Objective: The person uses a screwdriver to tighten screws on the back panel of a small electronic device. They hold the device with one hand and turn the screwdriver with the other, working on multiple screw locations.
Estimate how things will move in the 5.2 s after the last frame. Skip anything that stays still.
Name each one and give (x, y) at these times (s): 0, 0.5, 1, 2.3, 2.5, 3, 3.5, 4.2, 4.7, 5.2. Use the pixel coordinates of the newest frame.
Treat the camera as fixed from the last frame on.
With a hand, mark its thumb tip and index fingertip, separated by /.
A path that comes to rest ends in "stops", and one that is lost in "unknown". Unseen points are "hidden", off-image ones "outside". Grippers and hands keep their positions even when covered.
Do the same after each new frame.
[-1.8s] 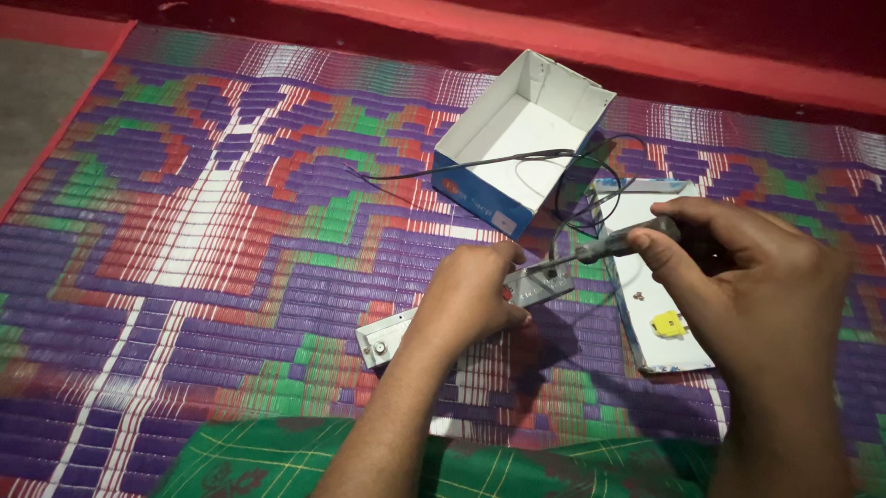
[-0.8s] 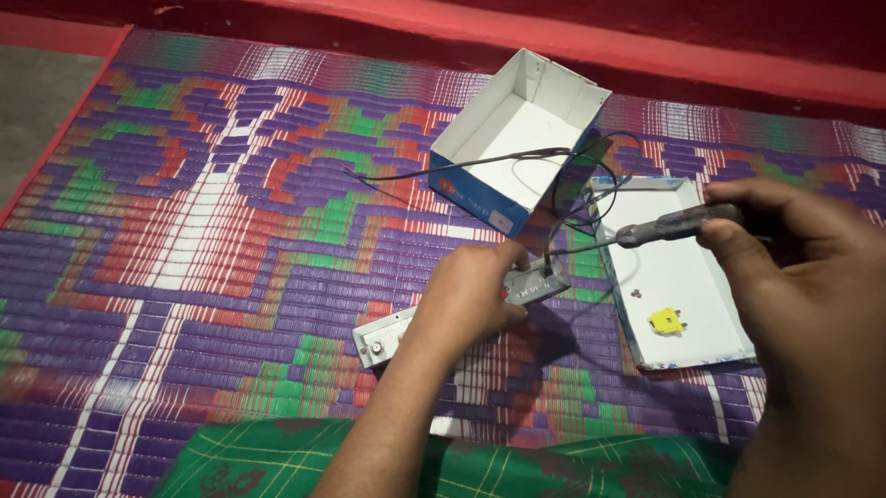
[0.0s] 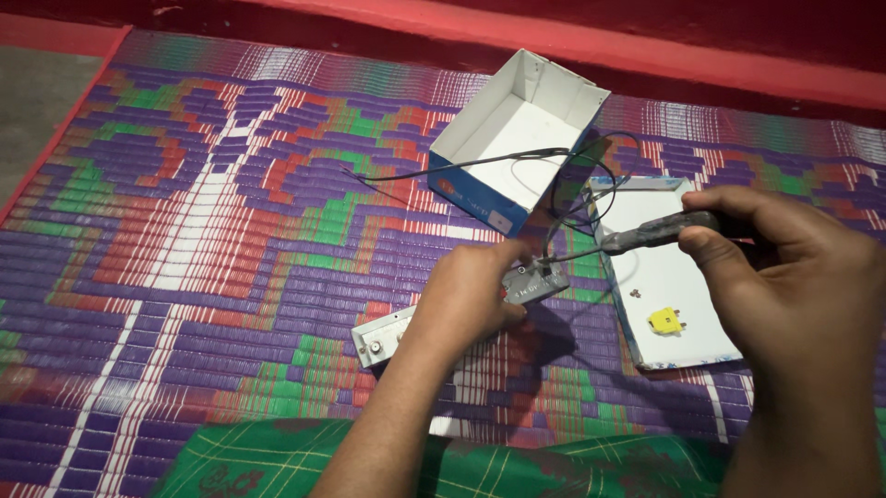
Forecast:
gray-handled screwdriver: (637, 238) (671, 240) (572, 252) (559, 253) (568, 251) (560, 248) (567, 248) (679, 347) (677, 360) (675, 369)
left hand: (519, 318)/(524, 257) (518, 315)/(519, 265) (519, 314)/(507, 258) (518, 305)/(501, 261) stops
right hand: (684, 230)/(699, 192) (730, 207)/(725, 182) (528, 282)/(534, 255) (531, 272)/(529, 256) (518, 272)/(529, 257) (531, 272)/(533, 262) (524, 276)/(524, 259) (625, 270)/(628, 268) (652, 299)/(657, 298) (638, 299)/(644, 290)

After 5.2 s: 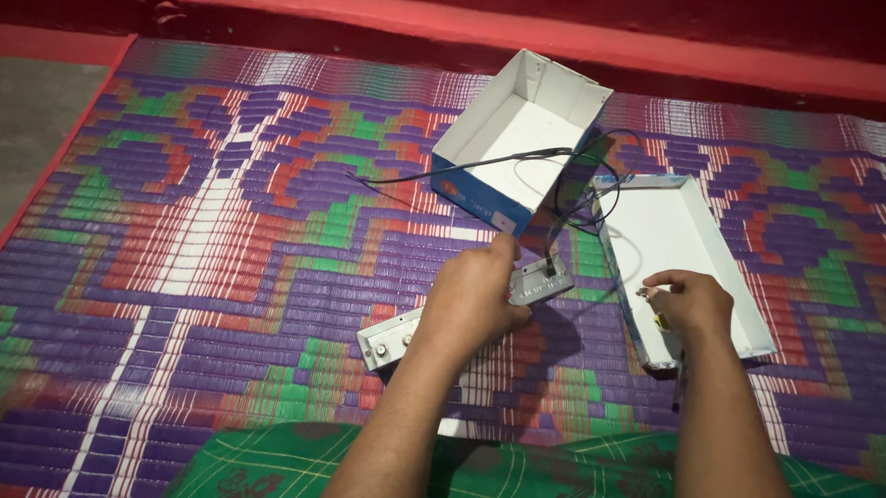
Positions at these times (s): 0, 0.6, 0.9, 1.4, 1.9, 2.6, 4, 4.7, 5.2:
gray-handled screwdriver: (681, 367) (667, 323) (637, 316) (608, 315) hidden hidden hidden hidden hidden
right hand: (643, 297)/(649, 288) (652, 263)/(650, 255) (633, 253)/(633, 243) (583, 276)/(595, 257) (562, 259)/(563, 237) (536, 268)/(537, 252) (529, 274)/(536, 254) (534, 281)/(534, 260) (531, 280)/(534, 261)

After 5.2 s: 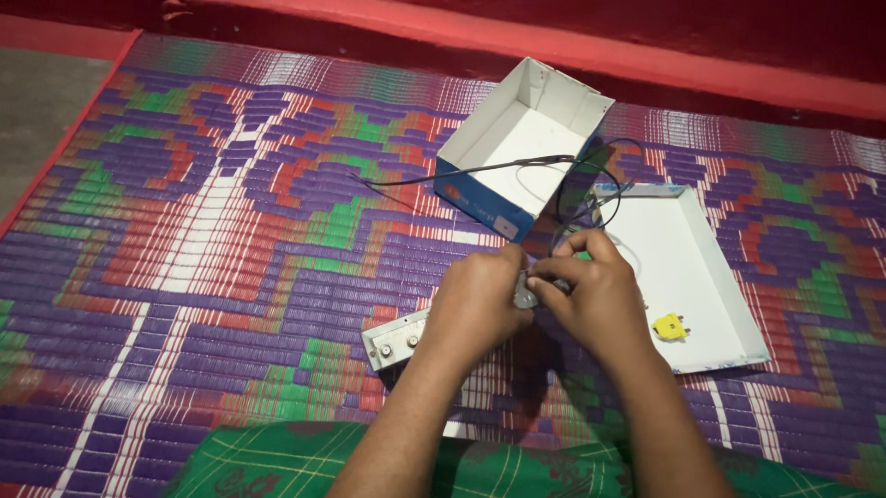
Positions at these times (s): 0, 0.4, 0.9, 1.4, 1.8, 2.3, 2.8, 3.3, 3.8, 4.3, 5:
gray-handled screwdriver: hidden hidden hidden hidden hidden (605, 365) (658, 256) (625, 244) (608, 241) (601, 240) (600, 240)
right hand: (535, 285)/(538, 266) (536, 281)/(535, 260) (536, 283)/(536, 264) (535, 281)/(535, 264) (535, 279)/(534, 260) (536, 281)/(567, 229) (663, 237)/(690, 207) (637, 221)/(670, 204) (603, 216)/(635, 190) (590, 215)/(629, 184) (589, 216)/(628, 182)

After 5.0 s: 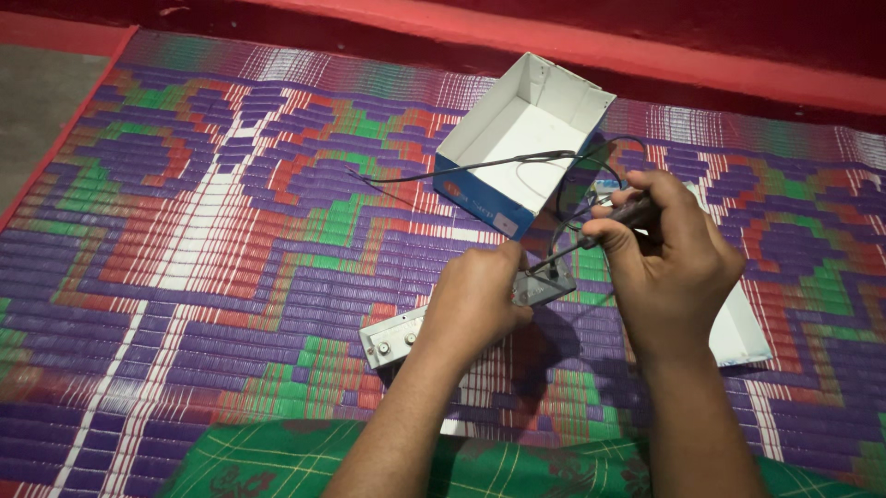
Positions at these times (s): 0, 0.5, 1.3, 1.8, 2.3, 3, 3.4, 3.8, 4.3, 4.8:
gray-handled screwdriver: (598, 234) (598, 229) (600, 242) (600, 245) (598, 259) (602, 261) (594, 257) (609, 262) (598, 257) (634, 236)
gray metal electronic device with cord: (527, 288) (527, 286) (543, 286) (532, 282) (547, 288) (548, 286) (548, 285) (547, 286) (547, 285) (527, 287)
left hand: (524, 312)/(515, 269) (523, 309)/(517, 261) (538, 281)/(533, 266) (547, 300)/(524, 262) (545, 282)/(535, 268) (544, 286)/(528, 260) (539, 278)/(528, 262) (539, 274)/(525, 273) (540, 274)/(525, 275) (528, 321)/(512, 272)
right hand: (586, 209)/(626, 174) (620, 211)/(620, 173) (594, 242)/(623, 196) (610, 241)/(642, 210) (593, 237)/(655, 250) (644, 263)/(627, 230) (595, 241)/(652, 257) (630, 286)/(621, 241) (607, 232)/(647, 238) (681, 228)/(711, 190)

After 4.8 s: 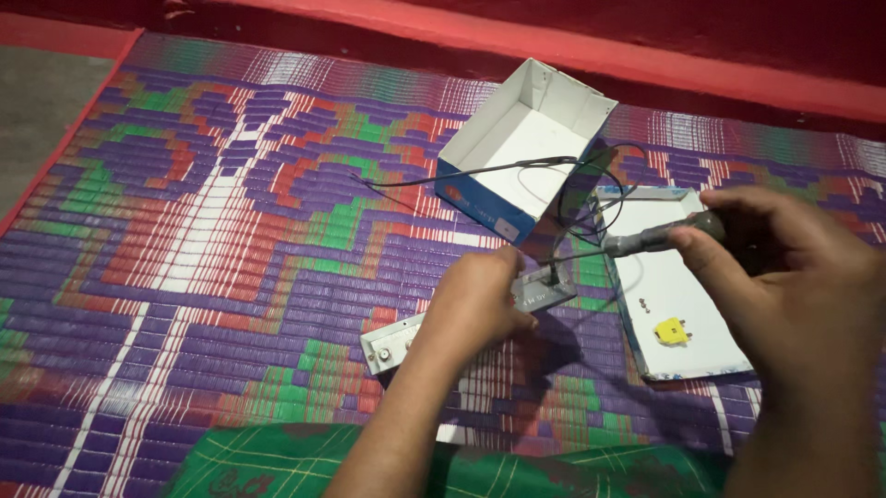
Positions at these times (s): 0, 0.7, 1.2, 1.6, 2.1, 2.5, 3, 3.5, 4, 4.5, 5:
gray-handled screwdriver: (637, 242) (615, 251) (611, 252) (597, 277) (596, 311) (591, 324) (590, 333) (583, 313) (592, 277) (606, 267) (606, 265)
left hand: (530, 326)/(514, 277) (528, 316)/(513, 279) (526, 317)/(514, 280) (526, 317)/(511, 283) (527, 315)/(514, 276) (525, 317)/(513, 275) (526, 313)/(513, 279) (522, 305)/(516, 264) (521, 306)/(506, 276) (510, 311)/(494, 287) (505, 307)/(491, 285)
right hand: (684, 235)/(714, 196) (639, 246)/(661, 215) (629, 247)/(652, 215) (612, 293)/(618, 264) (627, 352)/(623, 322) (617, 377)/(626, 352) (612, 402)/(612, 370) (610, 361)/(608, 333) (616, 295)/(612, 270) (672, 292)/(629, 262) (628, 275)/(633, 256)

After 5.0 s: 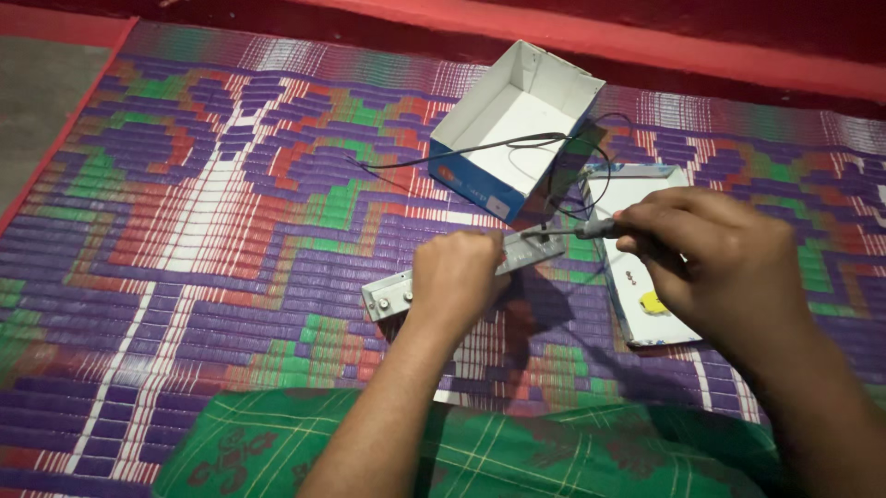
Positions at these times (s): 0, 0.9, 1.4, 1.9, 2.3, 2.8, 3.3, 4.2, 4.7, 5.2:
gray-handled screwdriver: (598, 230) (597, 255) (601, 261) (611, 270) (621, 276) (597, 270) (577, 279) (572, 272) stops
right hand: (619, 238)/(623, 220) (606, 265)/(618, 251) (604, 245)/(639, 274) (622, 261)/(648, 297) (627, 297)/(633, 262) (641, 314)/(612, 270) (586, 310)/(593, 285) (590, 312)/(586, 276) stops

